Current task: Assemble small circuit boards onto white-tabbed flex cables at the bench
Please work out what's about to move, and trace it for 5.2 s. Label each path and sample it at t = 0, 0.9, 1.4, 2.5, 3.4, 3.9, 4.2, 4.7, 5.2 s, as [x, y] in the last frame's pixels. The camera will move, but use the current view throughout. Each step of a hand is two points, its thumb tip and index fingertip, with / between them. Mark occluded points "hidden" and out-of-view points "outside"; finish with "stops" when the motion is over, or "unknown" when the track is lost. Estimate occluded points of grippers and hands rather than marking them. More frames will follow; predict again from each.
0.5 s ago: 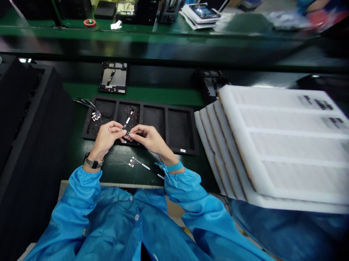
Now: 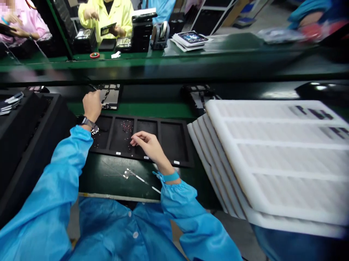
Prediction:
white-tabbed flex cable with board: [95, 88] [79, 101] [79, 101] [79, 101] [79, 101] [79, 101] [79, 101] [79, 101] hidden
white-tabbed flex cable with board: [140, 179] [140, 178] [136, 172] [120, 155] [128, 165] [125, 165] stops
left hand: [96, 99]/[100, 95] [128, 179]/[132, 173] [125, 177]/[125, 178] [107, 156]/[110, 146] [129, 147]/[131, 145] [128, 151]/[129, 149] [129, 151]/[129, 150] stops
right hand: [132, 136]/[132, 139] [137, 138]/[139, 138] [134, 140]/[133, 140] [135, 140]/[136, 141] [130, 149]/[130, 153] [129, 153]/[130, 156] [130, 153]/[129, 156] [129, 154]/[130, 157] [127, 155]/[130, 155]

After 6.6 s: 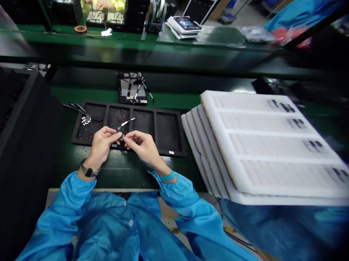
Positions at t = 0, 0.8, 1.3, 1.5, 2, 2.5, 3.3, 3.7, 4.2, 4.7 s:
white-tabbed flex cable with board: [123, 125] [124, 126] [124, 127] [125, 127] [109, 164] [96, 156] stops
white-tabbed flex cable with dark board: hidden hidden hidden hidden hidden [113, 77] [138, 62] [117, 78] [123, 72] [132, 65]
white-tabbed flex cable with dark board: [146, 88] [146, 88] [146, 88] [146, 88] [146, 88] [146, 88] [146, 88] [146, 88] [148, 78] [150, 68]
white-tabbed flex cable with dark board: hidden hidden hidden hidden hidden hidden hidden hidden [94, 78] [85, 50]
left hand: [124, 134]/[114, 133] [125, 135]/[115, 135] [127, 137]/[116, 136] [128, 137]/[117, 136] [97, 161]/[95, 160] [82, 159]/[84, 160] [77, 113]/[78, 116] [96, 84]/[96, 83] [97, 83]/[95, 82] [80, 53]/[78, 47]
right hand: [121, 139]/[124, 141] [122, 139]/[125, 141] [122, 140]/[125, 142] [121, 141]/[123, 142] [126, 79]/[128, 73] [112, 83]/[115, 77] [138, 48]/[134, 56] [108, 76]/[114, 77] [106, 76]/[111, 73] [128, 61]/[134, 62]

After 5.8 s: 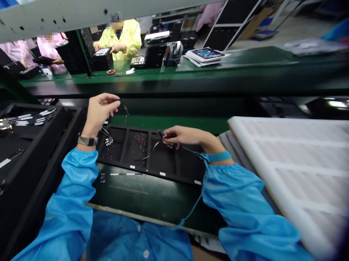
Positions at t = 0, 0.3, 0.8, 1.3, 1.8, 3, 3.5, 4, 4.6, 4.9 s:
white-tabbed flex cable with dark board: [153, 148] [148, 157] stops
white-tabbed flex cable with dark board: [124, 109] [129, 131] [135, 152] [156, 147] [161, 142] [134, 157] [153, 142] [169, 125] [152, 155] [136, 162]
white-tabbed flex cable with board: hidden hidden [104, 127] [105, 135] [115, 128] hidden hidden hidden hidden hidden
left hand: [121, 105]/[118, 103] [127, 119]/[125, 115] [133, 130]/[132, 128] [109, 144]/[108, 143] [114, 127]/[114, 127] [109, 91]/[108, 91] unknown
right hand: [160, 146]/[167, 146] [178, 154]/[171, 151] [132, 137]/[134, 139] [153, 130]/[157, 134] [162, 129]/[162, 131] [118, 142]/[119, 144] [152, 136]/[147, 142] [172, 124]/[161, 118] [161, 145]/[158, 145] [148, 151]/[148, 158]

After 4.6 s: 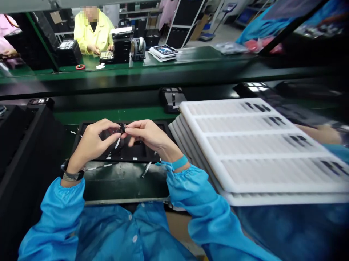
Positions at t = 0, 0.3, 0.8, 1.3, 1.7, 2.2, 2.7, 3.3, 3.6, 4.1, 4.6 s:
white-tabbed flex cable with dark board: [118, 141] [103, 152] [98, 161] [97, 162] [93, 163] [95, 165] [93, 164] [101, 156] [113, 138] [133, 116] [148, 98]
left hand: [120, 134]/[121, 131] [108, 135]/[108, 139] [108, 145]/[107, 150] [106, 145]/[108, 149] [104, 144]/[104, 149] [108, 147]/[107, 153] [105, 147]/[104, 152] [104, 143]/[107, 139] [110, 123]/[112, 123] [136, 100]/[134, 102] [144, 98]/[142, 99]
right hand: [123, 131]/[123, 133] [113, 139]/[115, 145] [106, 143]/[103, 144] [107, 141]/[106, 146] [109, 146]/[109, 151] [114, 154]/[112, 156] [116, 156]/[113, 159] [132, 141]/[136, 141] [144, 135]/[148, 135] [155, 132]/[154, 132] [157, 130]/[157, 132]

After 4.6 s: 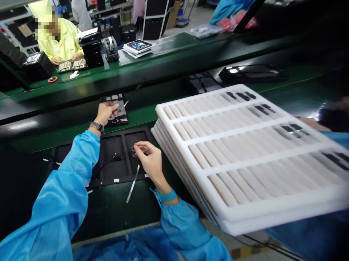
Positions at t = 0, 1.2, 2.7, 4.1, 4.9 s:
white-tabbed flex cable with dark board: [106, 163] [106, 163] [106, 163] [106, 163] [113, 153]
white-tabbed flex cable with dark board: [121, 108] [61, 151] stops
left hand: [118, 107]/[116, 109] [102, 184]/[101, 187] outside/[88, 250] [131, 260]/[135, 256] [110, 156]/[118, 150]
right hand: [133, 146]/[134, 146] [102, 187]/[101, 186] [89, 257]/[83, 256] [182, 214]/[182, 214] [165, 237]/[163, 234]

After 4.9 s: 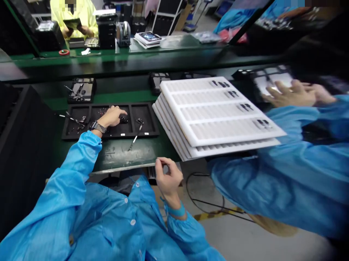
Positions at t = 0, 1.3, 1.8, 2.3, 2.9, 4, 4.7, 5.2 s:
white-tabbed flex cable with dark board: [121, 118] [116, 130] [109, 136] [100, 141] [102, 139] [100, 136] [105, 138] [111, 113]
left hand: [118, 120]/[125, 117] [114, 127]/[116, 120] [113, 128]/[114, 123] [110, 133]/[112, 123] [108, 132]/[110, 122] [106, 128]/[107, 125] [109, 129]/[111, 128] [112, 104]/[110, 100]
right hand: [159, 160]/[157, 161] [114, 124]/[113, 125] [113, 124]/[111, 123] [111, 129]/[109, 129] [108, 127]/[107, 127] [112, 123]/[114, 126] [117, 115]/[120, 118] [137, 104]/[138, 108]

